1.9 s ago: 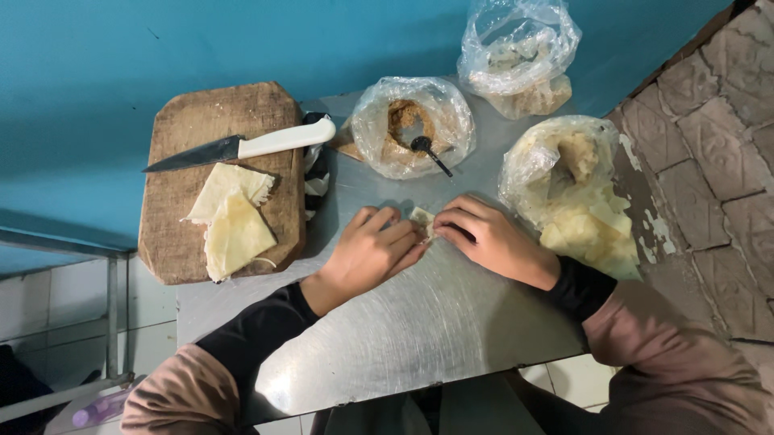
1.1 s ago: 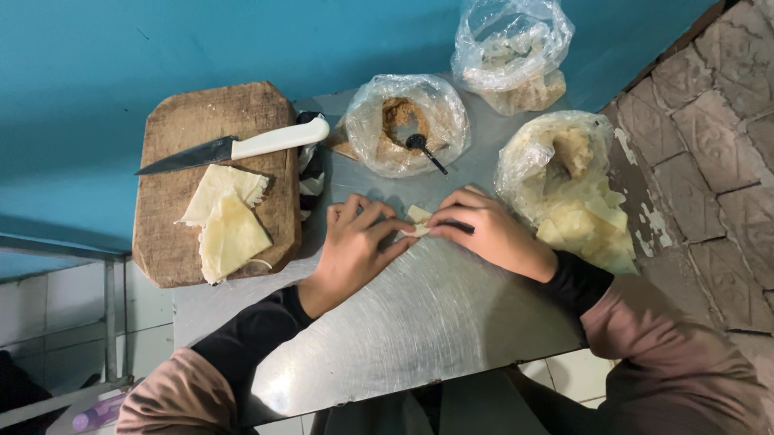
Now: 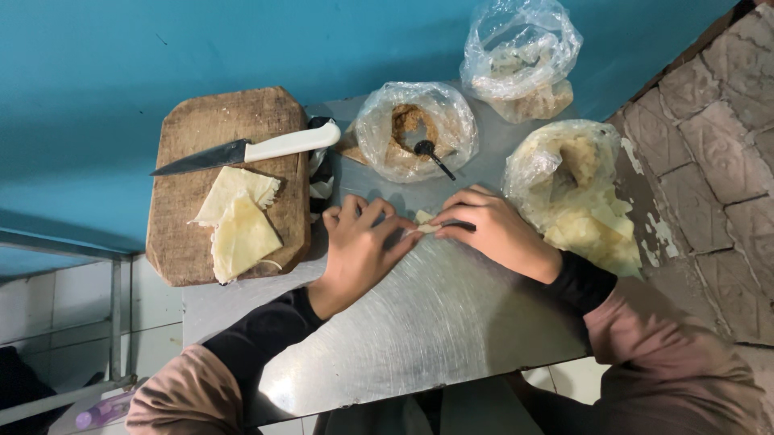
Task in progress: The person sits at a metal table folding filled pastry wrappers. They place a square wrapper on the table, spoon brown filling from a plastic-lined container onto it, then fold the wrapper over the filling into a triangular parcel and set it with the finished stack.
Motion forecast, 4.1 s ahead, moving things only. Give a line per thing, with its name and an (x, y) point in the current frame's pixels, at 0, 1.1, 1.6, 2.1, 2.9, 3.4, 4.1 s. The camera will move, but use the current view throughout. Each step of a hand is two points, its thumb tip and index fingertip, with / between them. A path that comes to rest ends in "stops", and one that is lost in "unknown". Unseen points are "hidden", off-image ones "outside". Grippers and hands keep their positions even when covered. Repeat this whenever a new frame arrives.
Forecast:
small rolled filled pastry: (426, 225) (420, 221) (418, 222) (416, 217) (417, 204) (480, 276) (590, 360)
left hand: (415, 237)/(409, 230) (412, 230)/(400, 222) (415, 231)/(412, 215) (415, 225)/(410, 212) (400, 210)/(405, 185) (393, 206)/(400, 183) (378, 198)/(383, 183)
right hand: (441, 236)/(438, 226) (429, 218)/(427, 213) (429, 228)/(426, 218) (431, 221)/(428, 213) (430, 211)/(425, 196) (502, 285)/(496, 271) (610, 371)/(585, 377)

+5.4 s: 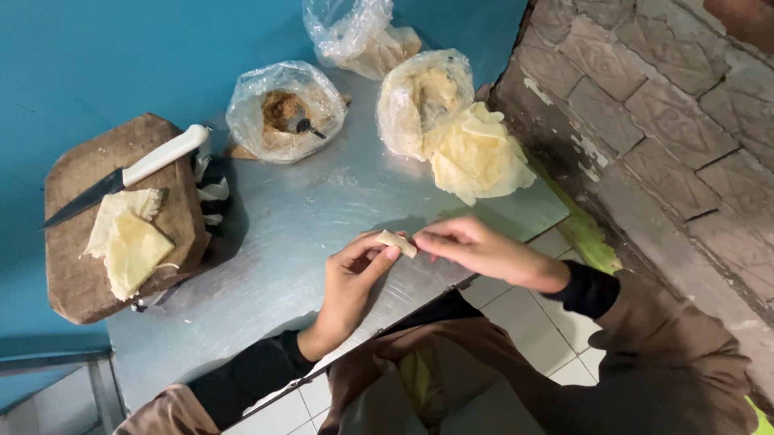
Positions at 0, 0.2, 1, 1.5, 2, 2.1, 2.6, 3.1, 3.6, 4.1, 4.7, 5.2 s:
small rolled filled pastry: (398, 243) (397, 244) (401, 245) (399, 245) (395, 238) (395, 238) (398, 241) (398, 242) (395, 243) (402, 248) (496, 325) hidden
left hand: (394, 253)/(400, 243) (393, 253)/(401, 248) (395, 254)/(403, 249) (396, 253)/(405, 246) (391, 247)/(403, 239) (390, 247)/(403, 239) (393, 249)/(405, 248) (393, 251)/(405, 245) (393, 252)/(403, 245) (399, 260)/(403, 245) (418, 290)/(416, 266) (407, 289)/(408, 274)
right hand: (423, 243)/(410, 243) (446, 172)/(432, 162) (460, 145)/(431, 128) (462, 144)/(434, 140) (443, 227)/(414, 231) (442, 230)/(409, 233) (461, 226)/(409, 230) (449, 229)/(400, 232) (457, 250)/(403, 247) (424, 270)/(417, 241) (504, 323)/(495, 308) (435, 250)/(423, 235)

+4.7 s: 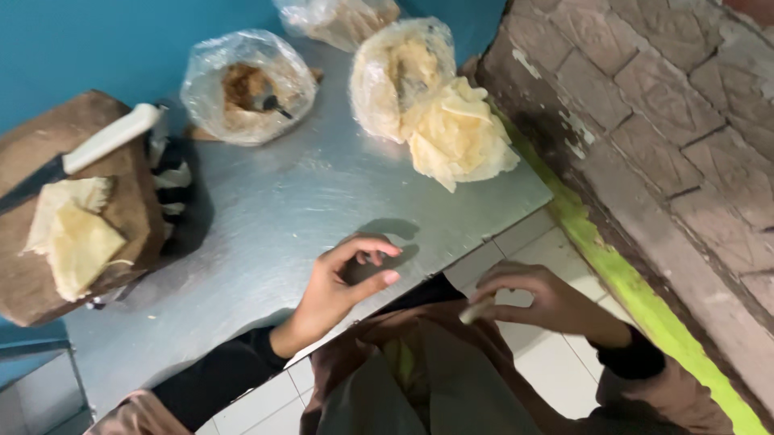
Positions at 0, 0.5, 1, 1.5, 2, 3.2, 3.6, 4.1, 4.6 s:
stack of pale yellow pastry wrappers: (82, 249) (82, 249) (82, 249) (82, 249) (106, 239) (302, 202) (293, 198) (296, 209) (301, 212)
left hand: (395, 279)/(393, 255) (384, 278)/(385, 263) (380, 284)/(385, 271) (96, 255)/(73, 251) (106, 250)/(77, 252) (289, 215)/(320, 196) (287, 218)/(313, 200) (299, 224)/(308, 199) (307, 220)/(318, 206)
right hand: (483, 309)/(475, 295) (417, 233)/(405, 218) (435, 243)/(423, 225) (500, 282)/(484, 282) (341, 310)/(326, 302) (308, 202)/(283, 175) (316, 222)/(301, 209) (316, 194)/(312, 186) (318, 205)/(311, 197)

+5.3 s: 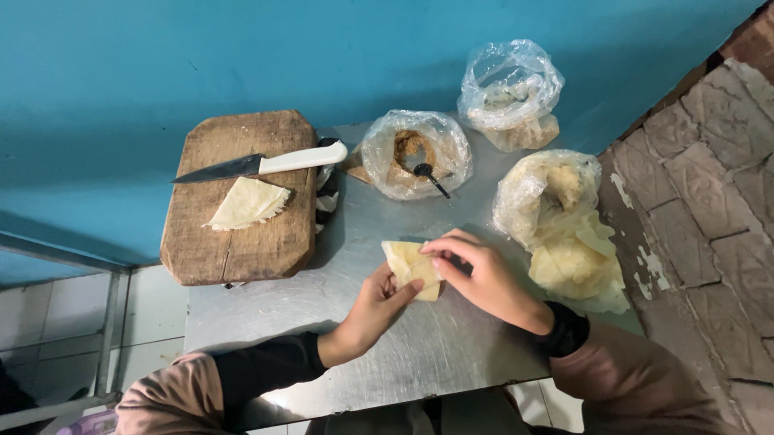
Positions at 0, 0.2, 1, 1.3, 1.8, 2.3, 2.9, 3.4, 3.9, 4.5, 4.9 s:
stack of pale yellow pastry wrappers: (411, 268) (410, 265) (400, 259) (399, 257) (403, 265) (406, 264) (391, 262) (366, 231) (371, 232) (383, 233) (367, 225)
single thin pastry wrapper: hidden hidden (428, 238) (441, 246) (435, 259) (438, 256) (466, 221) (404, 248) (402, 254) stops
left hand: (416, 284)/(420, 268) (413, 283)/(416, 268) (401, 268)/(407, 254) (391, 265)/(404, 248) (384, 253)/(409, 257) (394, 257)/(416, 256) (373, 262)/(395, 264) (351, 230)/(368, 239) (356, 230)/(374, 242) (366, 231)/(391, 229) (351, 227)/(372, 219)
right hand: (433, 263)/(424, 250) (414, 294)/(415, 259) (452, 236)/(445, 231) (464, 236)/(449, 229) (456, 250)/(436, 238) (443, 247)/(433, 238) (476, 218)/(475, 209) (439, 253)/(413, 235) (445, 265)/(434, 256) (457, 273)/(434, 255) (421, 278)/(416, 258)

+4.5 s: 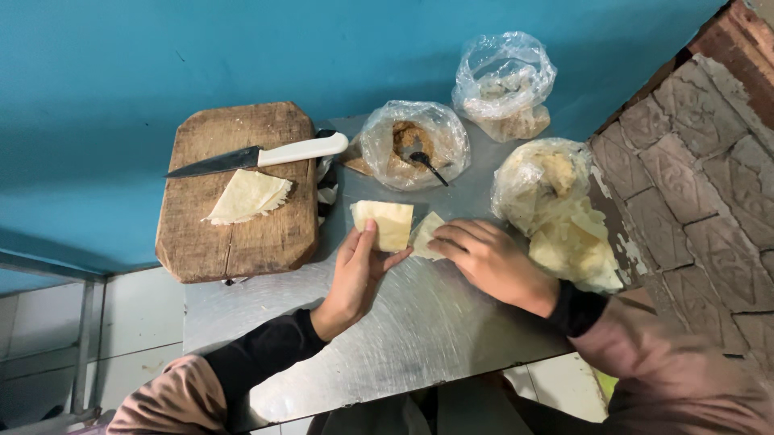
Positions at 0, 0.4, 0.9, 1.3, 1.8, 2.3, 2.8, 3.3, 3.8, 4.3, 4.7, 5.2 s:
stack of pale yellow pastry wrappers: (383, 225) (367, 218) (366, 217) (372, 219) (412, 246) (408, 257) (388, 243) (384, 252) (383, 239) (387, 236) (398, 254) (392, 240)
single thin pastry wrapper: hidden hidden hidden hidden hidden (426, 248) (434, 221) (426, 261) (426, 244) (427, 239) (424, 253) (425, 239)
left hand: (367, 223)/(391, 221) (350, 220)/(371, 211) (351, 218)/(369, 215) (356, 219)/(374, 220) (388, 254)/(414, 246) (403, 262)/(418, 255) (378, 247)/(393, 241) (413, 264)/(418, 248) (405, 244)/(407, 244) (404, 241)/(404, 224) (404, 265)/(413, 242) (396, 248)/(404, 218)
right hand: (458, 261)/(436, 244) (424, 268)/(419, 248) (415, 266)/(401, 247) (426, 272)/(404, 252) (417, 270)/(417, 251) (432, 250)/(431, 241) (462, 204)/(449, 205) (433, 257)/(420, 245) (439, 239)/(435, 230) (446, 229)/(434, 220) (442, 257)/(434, 249) (445, 228)/(442, 212)

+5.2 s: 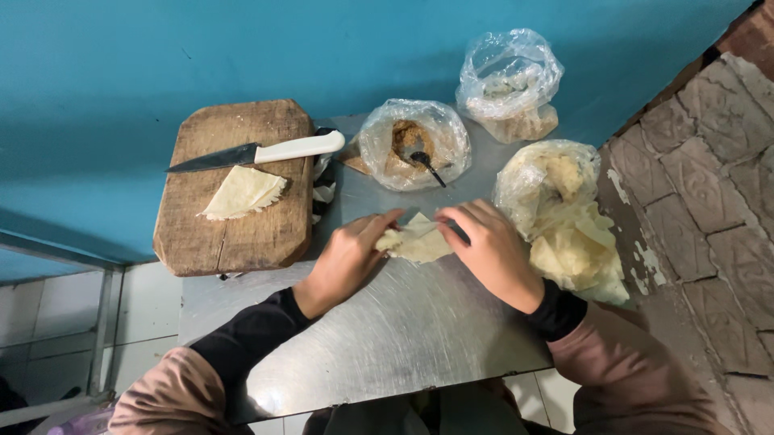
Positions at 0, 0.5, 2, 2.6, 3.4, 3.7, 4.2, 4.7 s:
stack of pale yellow pastry wrappers: (388, 240) (379, 225) (396, 272) (396, 272) (373, 243) (387, 269) (407, 276) (410, 267)
single thin pastry wrapper: (421, 240) (427, 214) (423, 240) (421, 240) (422, 242) (421, 234) stops
left hand: (392, 249)/(401, 218) (392, 230)/(399, 210) (389, 282)/(406, 259) (404, 282)/(406, 262) (397, 249)/(402, 247) (374, 229)/(417, 227) (390, 250)/(427, 235) (383, 248)/(431, 249)
right hand: (443, 230)/(439, 213) (449, 213)/(449, 202) (441, 270)/(444, 256) (443, 263)/(446, 255) (443, 260)/(444, 249) (432, 263)/(430, 251) (421, 289)/(425, 266) (414, 306)/(416, 284)

